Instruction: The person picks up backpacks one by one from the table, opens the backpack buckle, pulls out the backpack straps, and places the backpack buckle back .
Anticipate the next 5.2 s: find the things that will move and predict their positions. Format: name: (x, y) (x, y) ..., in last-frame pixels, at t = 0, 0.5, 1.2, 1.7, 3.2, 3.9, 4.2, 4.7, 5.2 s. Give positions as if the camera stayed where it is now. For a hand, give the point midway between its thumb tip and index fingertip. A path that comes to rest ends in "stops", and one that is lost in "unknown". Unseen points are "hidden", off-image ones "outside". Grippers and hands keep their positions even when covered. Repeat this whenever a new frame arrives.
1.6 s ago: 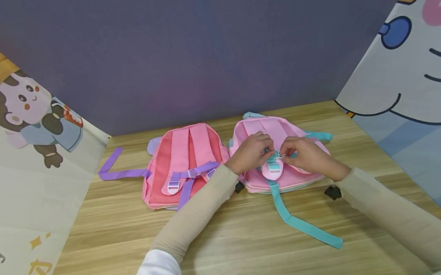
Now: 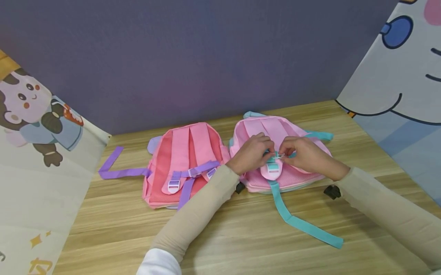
left hand: (277, 155) (280, 156) (279, 156) (277, 156) (279, 155) (275, 152) (276, 144) (281, 140) (267, 139)
right hand: (284, 159) (285, 159) (284, 158) (285, 159) (284, 158) (286, 159) (288, 160) (287, 142) (304, 138)

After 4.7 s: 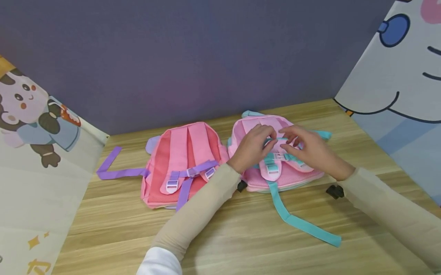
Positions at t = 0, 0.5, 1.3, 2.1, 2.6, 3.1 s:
left hand: (279, 139) (265, 138) (195, 159) (275, 186) (268, 182) (194, 168)
right hand: (285, 141) (302, 137) (319, 144) (304, 143) (302, 149) (256, 151)

